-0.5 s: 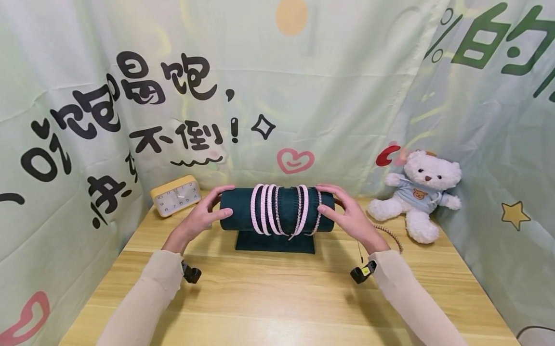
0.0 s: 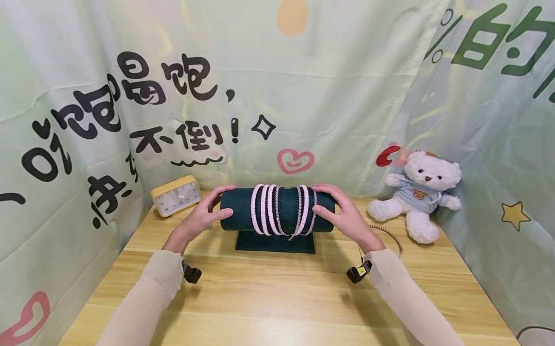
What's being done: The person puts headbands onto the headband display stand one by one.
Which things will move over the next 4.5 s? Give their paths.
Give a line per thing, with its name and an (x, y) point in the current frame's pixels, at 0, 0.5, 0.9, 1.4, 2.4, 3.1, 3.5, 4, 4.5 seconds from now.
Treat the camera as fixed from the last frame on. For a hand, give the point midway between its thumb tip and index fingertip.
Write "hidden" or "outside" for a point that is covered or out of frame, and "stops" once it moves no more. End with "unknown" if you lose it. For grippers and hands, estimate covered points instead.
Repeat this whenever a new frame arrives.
right hand: (318, 198) (317, 197) (333, 194) (361, 198) (398, 231) (394, 243) (394, 246) stops

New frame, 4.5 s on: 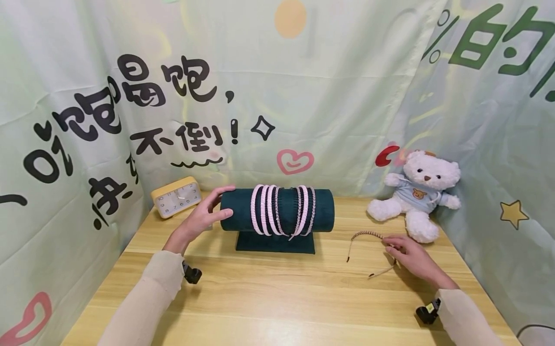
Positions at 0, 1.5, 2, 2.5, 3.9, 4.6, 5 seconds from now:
thin wavy metal headband: (382, 237) (390, 248) (388, 250) (389, 250) (390, 243) (384, 234) (378, 224)
right hand: (390, 247) (393, 247) (393, 250) (393, 250) (395, 244) (386, 230) (382, 219)

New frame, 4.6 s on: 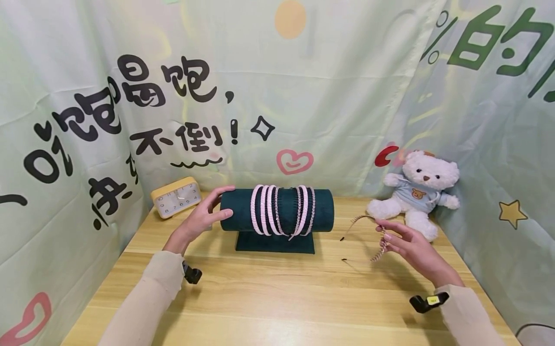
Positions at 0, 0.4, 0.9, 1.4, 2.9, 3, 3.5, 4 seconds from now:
thin wavy metal headband: (383, 234) (377, 224) (367, 211) (350, 206) (331, 209) (330, 209) (322, 210) (319, 210)
right hand: (386, 230) (381, 219) (371, 207) (355, 196) (336, 197) (335, 197) (328, 197) (325, 197)

